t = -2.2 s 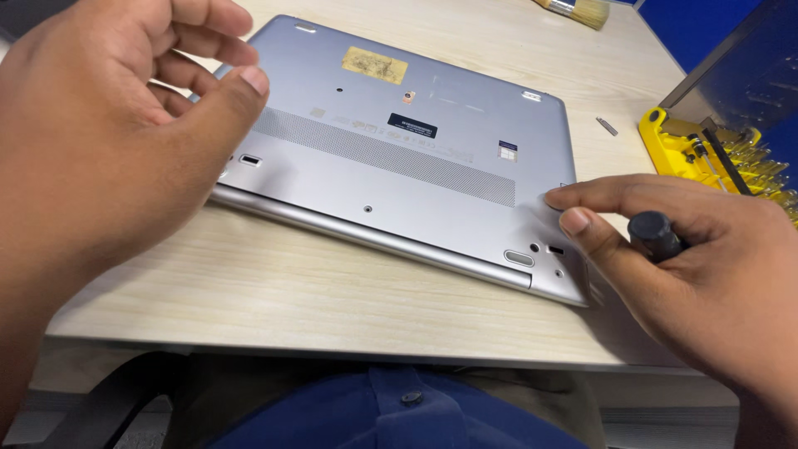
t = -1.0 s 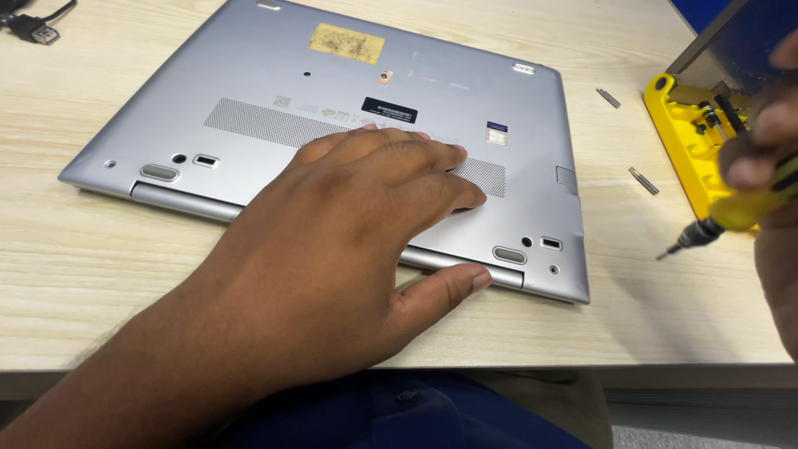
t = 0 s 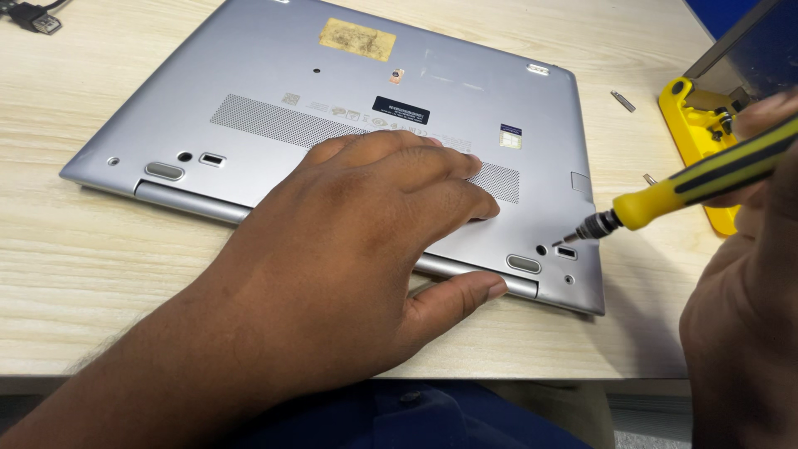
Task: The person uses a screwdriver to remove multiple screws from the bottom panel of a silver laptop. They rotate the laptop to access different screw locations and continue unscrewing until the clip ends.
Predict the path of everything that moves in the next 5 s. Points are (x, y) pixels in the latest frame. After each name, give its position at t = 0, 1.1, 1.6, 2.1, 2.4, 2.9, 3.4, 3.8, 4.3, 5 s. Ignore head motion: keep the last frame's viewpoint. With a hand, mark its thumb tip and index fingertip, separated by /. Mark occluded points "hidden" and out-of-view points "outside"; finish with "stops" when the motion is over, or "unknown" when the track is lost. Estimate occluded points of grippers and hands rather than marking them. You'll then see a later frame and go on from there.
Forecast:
silver laptop: (372, 128) (372, 128) (372, 128) (372, 128) (372, 131) (405, 143) (426, 133) (426, 130) (434, 75) (434, 75)
yellow and black screwdriver: (711, 177) (660, 183) (689, 148) (705, 145) (672, 120) (621, 121) (618, 121) (666, 91) (692, 91) (723, 88)
small metal screwdriver bit: (564, 241) (551, 248) (552, 253) (554, 248) (544, 241) hidden hidden hidden hidden hidden
left hand: (490, 294)/(481, 215) (460, 229)/(474, 205) (451, 208)/(458, 197) (454, 206)/(457, 194) (309, 157)/(300, 141) (260, 158)/(214, 107) (373, 162)/(354, 124) (399, 162)/(382, 132) (472, 180)/(449, 150) (470, 184)/(444, 147)
right hand: outside/(738, 149) (738, 195)/(684, 179) (677, 172)/(704, 149) (686, 183)/(735, 106) (703, 177)/(739, 90) (626, 132)/(681, 61) (615, 130)/(650, 74) (623, 135)/(681, 81) (636, 142)/(754, 69) (661, 133)/outside

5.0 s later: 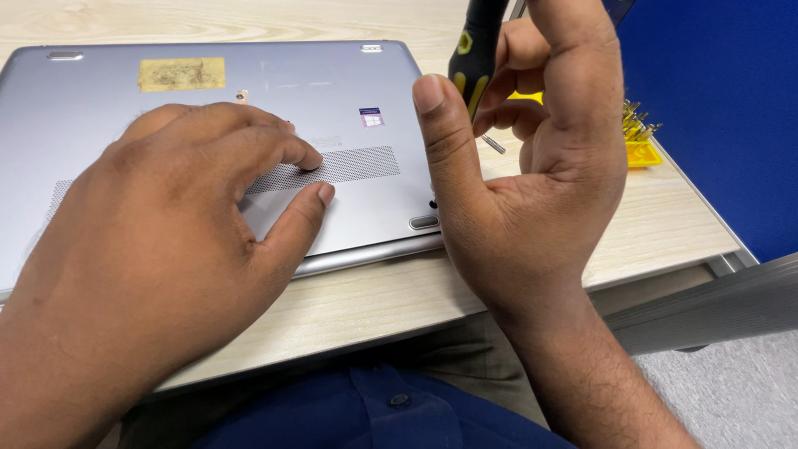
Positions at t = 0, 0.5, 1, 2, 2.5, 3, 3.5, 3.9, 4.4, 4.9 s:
yellow and black screwdriver: (471, 69) (478, 77) (479, 70) (484, 72) (493, 68) (493, 68) (483, 77) (484, 67) (480, 67) (470, 72)
left hand: (311, 199)/(281, 166) (313, 208)/(285, 174) (314, 206)/(285, 169) (308, 202)/(278, 166) (313, 202)/(284, 162) (310, 204)/(281, 164) (311, 204)/(285, 164) (312, 203)/(284, 163) (320, 201)/(289, 165) (325, 195)/(301, 166)
right hand: (445, 117)/(517, 31) (430, 103)/(511, 12) (435, 99)/(513, 10) (470, 98)/(539, 1) (490, 91)/outside (461, 126)/(548, 29) (480, 77)/outside (486, 95)/outside (484, 109)/(533, 9) (479, 121)/(529, 16)

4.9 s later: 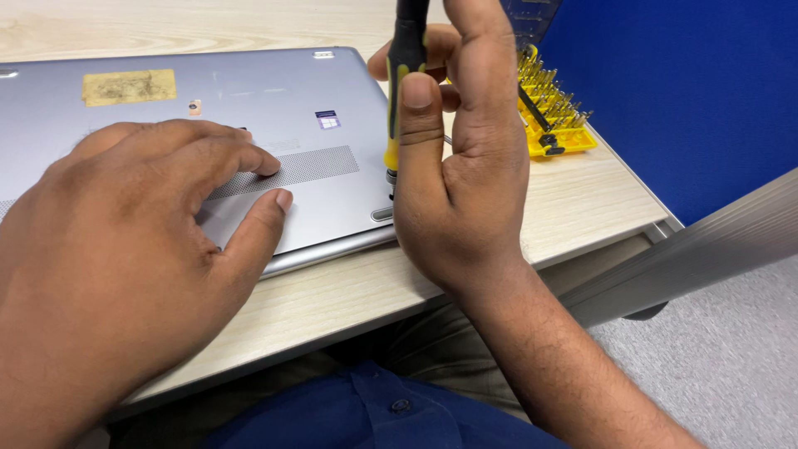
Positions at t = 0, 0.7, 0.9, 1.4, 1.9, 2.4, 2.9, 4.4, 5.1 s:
yellow and black screwdriver: (401, 69) (407, 69) (414, 57) (424, 63) (421, 49) (435, 58) (447, 82) (436, 79) (418, 101)
small metal screwdriver bit: (390, 191) (394, 188) (395, 187) (395, 188) (393, 192) (393, 194) (398, 191) (392, 190) (327, 186)
left hand: (277, 200)/(250, 173) (276, 200)/(251, 169) (275, 197)/(250, 171) (272, 198)/(246, 171) (272, 206)/(243, 169) (275, 207)/(244, 168) (271, 214)/(244, 177) (267, 209)/(241, 175) (286, 196)/(266, 176)
right hand: (415, 114)/(451, 14) (370, 105)/(435, 21) (420, 98)/(445, 8) (440, 67)/outside (414, 84)/(473, 4) (419, 77)/(480, 12) (460, 75)/(516, 15) (448, 81)/(497, 21) (443, 80)/(501, 22)

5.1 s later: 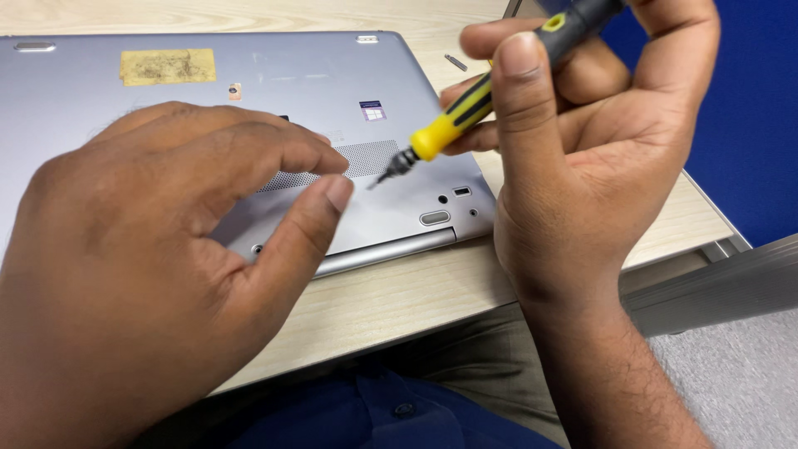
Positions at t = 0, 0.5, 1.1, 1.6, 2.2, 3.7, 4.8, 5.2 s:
yellow and black screwdriver: (486, 95) (460, 111) (534, 76) (607, 93) hidden (657, 99) (593, 114) (585, 111)
small metal screwdriver bit: (377, 182) (322, 156) (297, 148) (303, 159) (310, 169) hidden hidden hidden
left hand: (337, 191)/(315, 168) (321, 160)/(308, 139) (288, 142)/(278, 142) (287, 170)/(262, 161) (288, 174)/(257, 159) (298, 144)/(267, 145) (307, 164)/(281, 179) (331, 194)/(297, 189)
right hand: (521, 73)/(595, 9) (513, 78)/(569, 45) (586, 72)/(603, 42) (574, 95)/(595, 92) (581, 92)/(620, 60) outside/(742, 52) (728, 43)/(679, 73) (711, 45)/(649, 60)

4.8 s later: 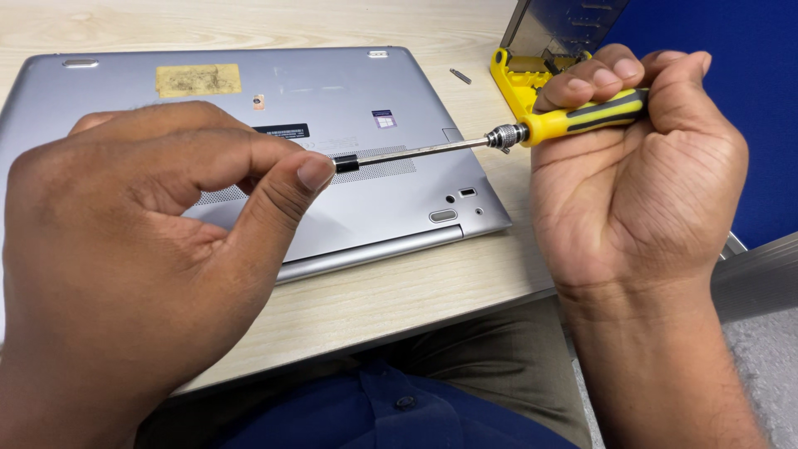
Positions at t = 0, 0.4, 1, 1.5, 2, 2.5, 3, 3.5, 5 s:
yellow and black screwdriver: (586, 117) (578, 115) (619, 17) (569, 68) (562, 69) (577, 50) outside outside outside
small metal screwdriver bit: hidden hidden hidden (321, 163) (316, 155) (318, 170) (415, 188) (459, 194) (464, 193)
metal screwdriver extension shaft: (405, 153) (407, 157) (467, 133) (414, 115) (404, 127) (399, 134) (487, 94) (496, 122) (500, 121)
left hand: (328, 166)/(304, 182) (349, 194)/(318, 191) (302, 183)/(280, 177) (293, 159)/(293, 160) (288, 158)/(286, 113) (290, 169)/(277, 116) (357, 175)/(364, 135) (385, 173)/(406, 168) (381, 182)/(396, 178)
right hand: (705, 49)/(662, 77) (688, 51)/(633, 66) (676, 25)/outside (616, 49)/(663, 17) (607, 45)/(656, 13) (605, 38)/outside outside outside outside

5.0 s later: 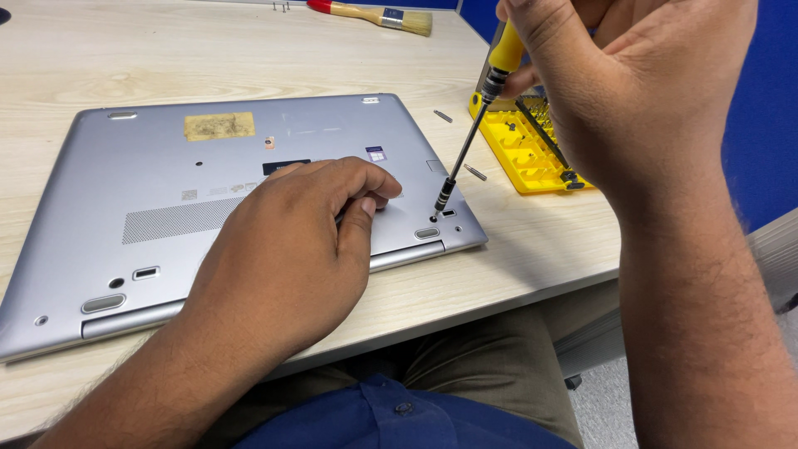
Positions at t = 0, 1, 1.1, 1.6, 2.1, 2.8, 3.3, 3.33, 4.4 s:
left hand: (368, 208)/(382, 203) (366, 206)/(383, 202) (366, 207)/(383, 202) (367, 208)/(384, 203) (367, 212)/(383, 205) (369, 209)/(384, 203) (368, 210)/(384, 204) (369, 211)/(384, 204) (445, 193)/(444, 190)
right hand: (541, 6)/(525, 29) (545, 5)/(527, 25) (544, 3)/(526, 26) (532, 7)/(543, 16) (532, 6)/outside (543, 17)/(550, 7) (550, 4)/(553, 20) (553, 6)/(555, 20) (524, 15)/(543, 45)

